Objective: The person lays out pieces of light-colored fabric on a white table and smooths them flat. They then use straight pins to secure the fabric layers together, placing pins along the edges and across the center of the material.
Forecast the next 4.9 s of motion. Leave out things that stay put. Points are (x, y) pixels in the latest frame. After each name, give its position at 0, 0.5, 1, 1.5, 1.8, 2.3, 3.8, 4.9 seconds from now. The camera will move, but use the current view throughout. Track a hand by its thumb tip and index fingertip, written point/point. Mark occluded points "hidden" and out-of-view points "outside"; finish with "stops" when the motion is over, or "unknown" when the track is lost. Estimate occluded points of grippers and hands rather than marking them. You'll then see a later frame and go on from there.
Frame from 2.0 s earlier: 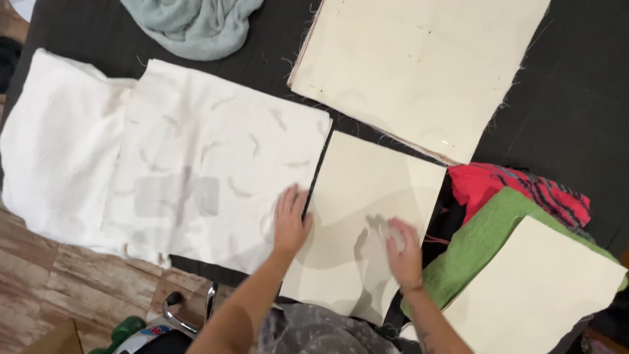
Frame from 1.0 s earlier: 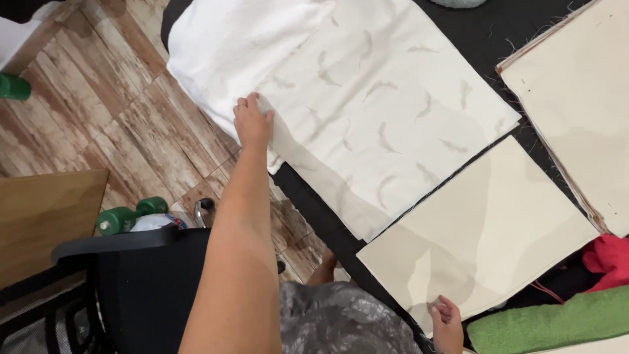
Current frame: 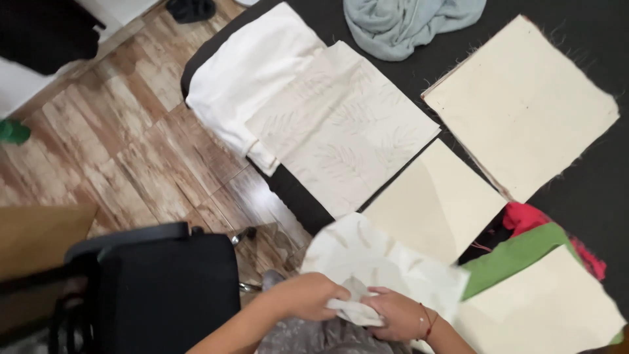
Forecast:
feather-print fabric square: (378, 270) (331, 353) outside outside outside outside outside outside
left hand: (332, 313)/(336, 311) outside outside outside outside outside outside outside
right hand: (369, 333)/(356, 315) outside outside outside outside unknown

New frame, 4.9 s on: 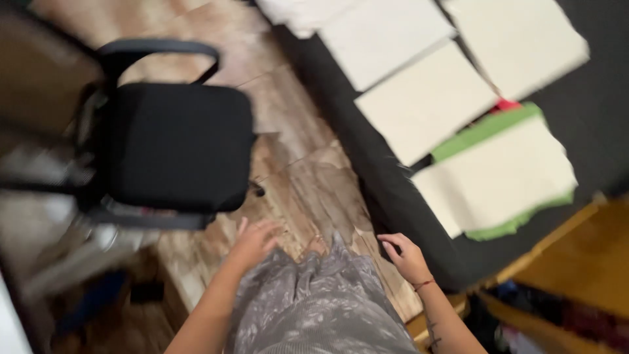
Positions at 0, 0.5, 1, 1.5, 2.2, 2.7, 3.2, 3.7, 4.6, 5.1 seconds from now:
plain cream fabric rectangle: (427, 101) (427, 101) (427, 101) (431, 101) (440, 72) (269, 206) outside outside outside outside
plain cream fabric rectangle: (496, 177) (496, 177) (496, 177) (515, 182) (501, 181) (445, 138) (299, 130) (163, 159) hidden hidden
left hand: (277, 237)/(277, 226) (399, 173)/(404, 175) (423, 155)/(428, 157) (426, 148)/(428, 142) (430, 92)/(426, 89) (294, 209)/(295, 212) outside outside outside outside
right hand: (384, 243)/(378, 235) (460, 201)/(459, 194) (463, 164)/(466, 159) (463, 166)/(472, 166) (500, 173)/(491, 178) (435, 142)/(428, 152) (304, 85)/(311, 93) (115, 115)/(122, 99) outside outside

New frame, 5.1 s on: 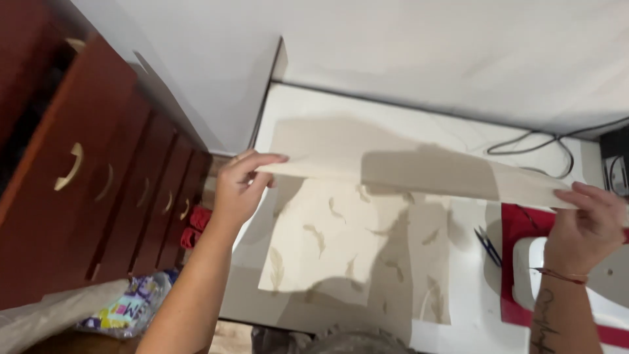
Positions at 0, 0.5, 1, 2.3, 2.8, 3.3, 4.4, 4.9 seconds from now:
plain cream fabric rectangle: (403, 165) (370, 182) (371, 184) (367, 187) (370, 187) (370, 188) (364, 177) (364, 177)
left hand: (268, 171)/(283, 163) (291, 210)/(292, 206) (295, 189)/(295, 180) (290, 183)/(291, 173) (290, 184)/(290, 173) (292, 193)/(287, 178) (324, 254)/(319, 228) (343, 251)/(336, 224)
right hand: (570, 203)/(558, 194) (455, 239)/(457, 233) (456, 216)/(458, 217) (440, 233)/(447, 238) (441, 233)/(450, 237) (443, 238)/(464, 232) (432, 312)/(429, 289) (452, 342)/(445, 329)

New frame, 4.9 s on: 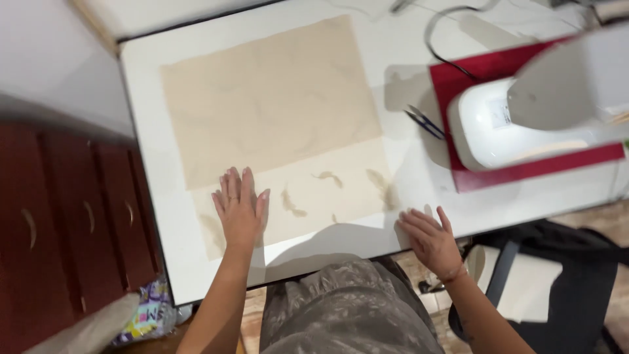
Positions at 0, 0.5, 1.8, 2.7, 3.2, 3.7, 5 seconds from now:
plain cream fabric rectangle: (516, 285) (516, 285) (562, 300) (493, 250) (398, 293) (352, 294) (292, 169)
left hand: (268, 195)/(249, 171) (418, 238)/(421, 207) (506, 293)/(516, 264) (397, 288)/(411, 276) outside outside/(269, 336) (202, 234)/(185, 209)
right hand: (409, 232)/(398, 223) (518, 320)/(523, 312) (549, 302)/(542, 290) (602, 267)/(590, 265) (557, 313)/(527, 295) unknown

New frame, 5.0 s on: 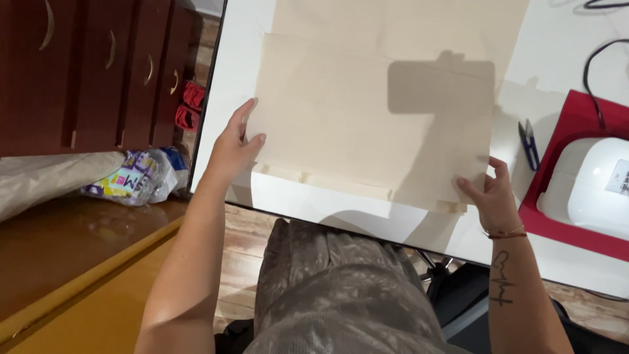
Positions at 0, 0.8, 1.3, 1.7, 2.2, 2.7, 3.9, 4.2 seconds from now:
plain cream fabric rectangle: (371, 120) (377, 136) (376, 134) (369, 134) (371, 135) (379, 126) (369, 137) (369, 137)
left hand: (261, 138)/(252, 102) (266, 157)/(272, 137) (267, 162)/(274, 141) (267, 157)/(266, 136) (259, 154)/(259, 135) (255, 162)/(261, 142) (328, 106)/(336, 78) (286, 92)/(294, 63)
right hand: (461, 181)/(479, 162) (454, 200)/(485, 168) (451, 202)/(485, 176) (459, 201)/(483, 181) (456, 200)/(480, 183) (454, 204)/(474, 183) (414, 122)/(414, 94) (457, 139)/(468, 104)

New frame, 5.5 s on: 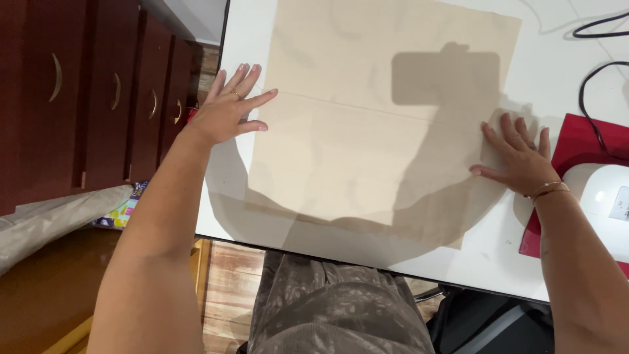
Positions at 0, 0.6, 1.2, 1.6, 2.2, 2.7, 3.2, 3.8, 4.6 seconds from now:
left hand: (263, 127)/(276, 92) (300, 110)/(302, 76) (319, 124)/(313, 90) (357, 169)/(357, 137) (323, 178)/(317, 145) (451, 262)/(458, 229) (451, 266)/(466, 240) stops
right hand: (472, 169)/(484, 124) (456, 158)/(473, 116) (444, 145)/(466, 120) (388, 172)/(402, 144) (463, 224)/(479, 200) (611, 316)/(605, 302) outside outside outside

